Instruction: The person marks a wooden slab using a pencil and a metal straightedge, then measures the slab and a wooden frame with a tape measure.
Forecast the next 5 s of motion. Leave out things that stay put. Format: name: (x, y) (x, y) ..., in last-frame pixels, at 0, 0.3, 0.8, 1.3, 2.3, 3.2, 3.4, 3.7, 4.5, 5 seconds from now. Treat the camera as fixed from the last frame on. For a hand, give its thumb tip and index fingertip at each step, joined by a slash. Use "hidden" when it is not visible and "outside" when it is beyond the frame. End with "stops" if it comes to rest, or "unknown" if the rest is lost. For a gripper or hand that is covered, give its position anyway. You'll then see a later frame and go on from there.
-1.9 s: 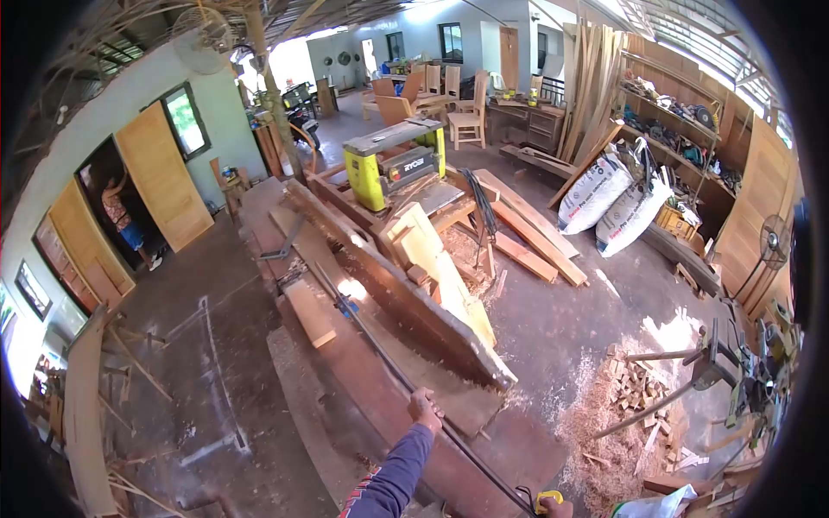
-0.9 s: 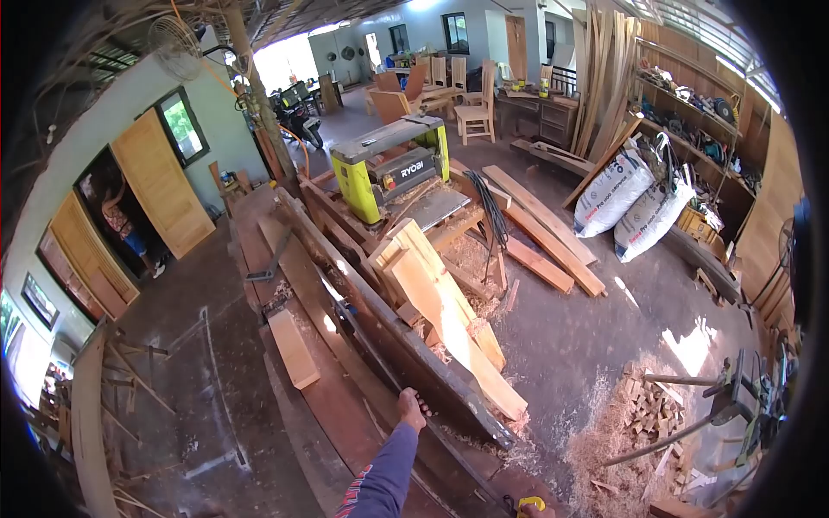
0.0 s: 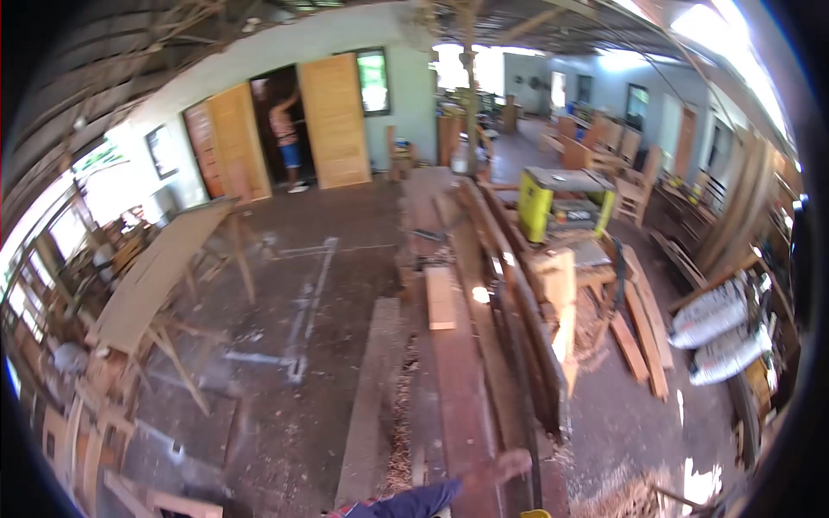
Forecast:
yellow tape measure: (535, 514) outside hidden hidden hidden outside (147, 514) (169, 507) (162, 502) (163, 500)
left hand: (525, 465)/(526, 458) outside unknown

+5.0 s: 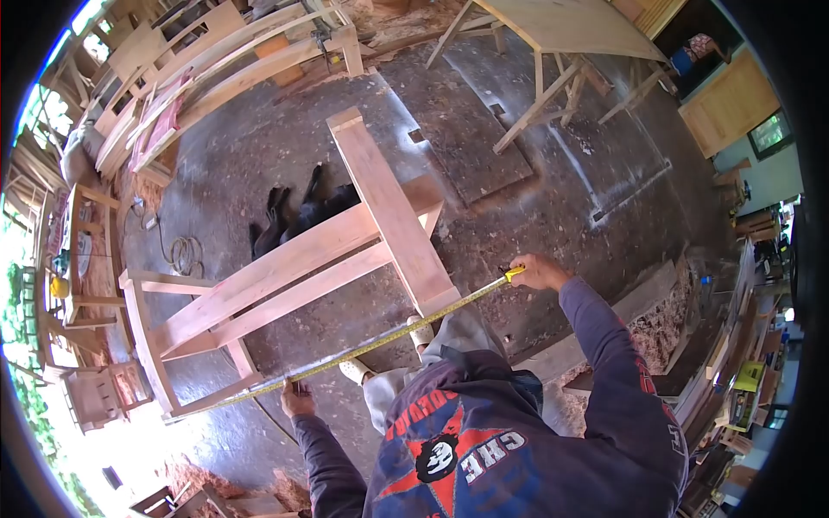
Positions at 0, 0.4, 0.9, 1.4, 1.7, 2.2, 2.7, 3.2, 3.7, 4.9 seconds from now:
yellow tape measure: (514, 273) (518, 272) (515, 280) (519, 349) (526, 407) (508, 431) (532, 415) (530, 413) (526, 413) (521, 416)
pencil: (298, 387) (303, 387) (286, 384) (357, 319) (412, 267) (417, 264) (424, 257) (433, 272) (435, 287) (431, 289)
left hand: (284, 378)/(287, 378) (286, 380)/(290, 378) (269, 374)/(273, 371) (323, 275)/(331, 274) (412, 245)/(419, 251) (426, 243)/(429, 251) (435, 239)/(434, 245) (445, 261)/(443, 264) (448, 279)/(448, 279) (444, 281)/(444, 282)
right hand: (514, 283)/(514, 267) (518, 282)/(516, 267) (513, 290)/(512, 279) (510, 362)/(514, 353) (512, 416)/(520, 413) (488, 440)/(502, 436) (518, 418)/(530, 416) (516, 418)/(526, 417) (513, 417)/(523, 416) (508, 419)/(516, 420)

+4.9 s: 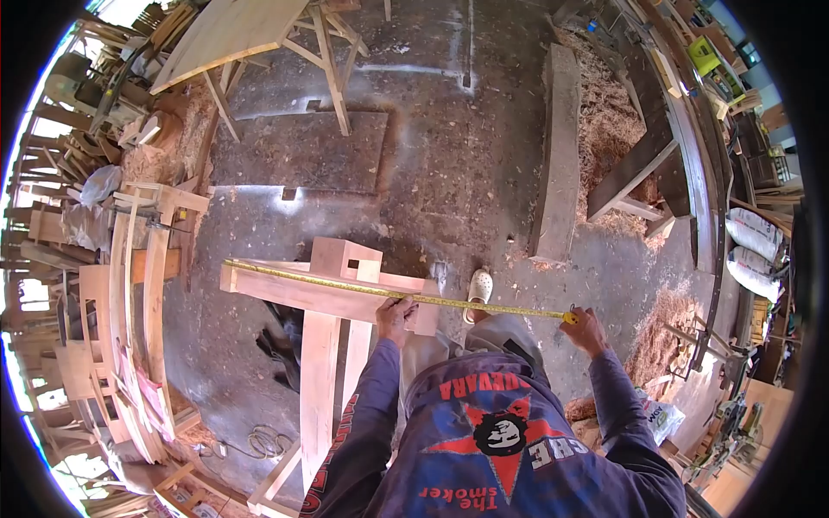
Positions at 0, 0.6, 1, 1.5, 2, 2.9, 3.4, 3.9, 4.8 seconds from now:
pencil: (408, 312) (410, 308) (409, 309) (409, 310) (409, 309) (402, 307) (393, 304) stops
left hand: (409, 297)/(410, 296) (409, 294)/(411, 294) (409, 294)/(410, 293) (408, 295)/(408, 295) (409, 296)/(411, 293) (396, 289)/(398, 290) (385, 288)/(389, 289) stops

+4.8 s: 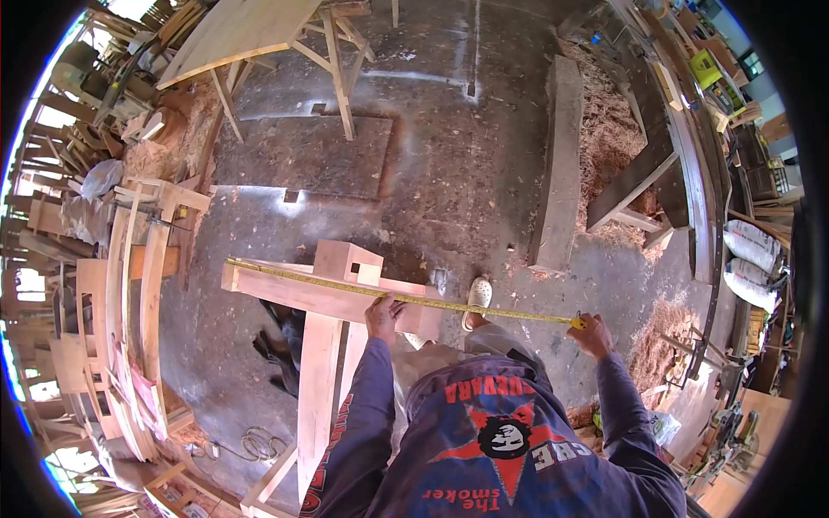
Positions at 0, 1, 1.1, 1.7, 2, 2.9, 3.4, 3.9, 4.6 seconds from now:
yellow tape measure: (578, 324) (576, 324) (575, 325) (566, 334) (559, 340) (547, 339) (547, 329) (557, 333) (561, 333)
right hand: (571, 331)/(579, 323) (570, 333)/(579, 324) (570, 333)/(580, 324) (561, 342)/(572, 330) (554, 345)/(567, 334) (539, 346)/(555, 331) (539, 337)/(554, 325) (548, 341)/(562, 331) (553, 343)/(567, 332)

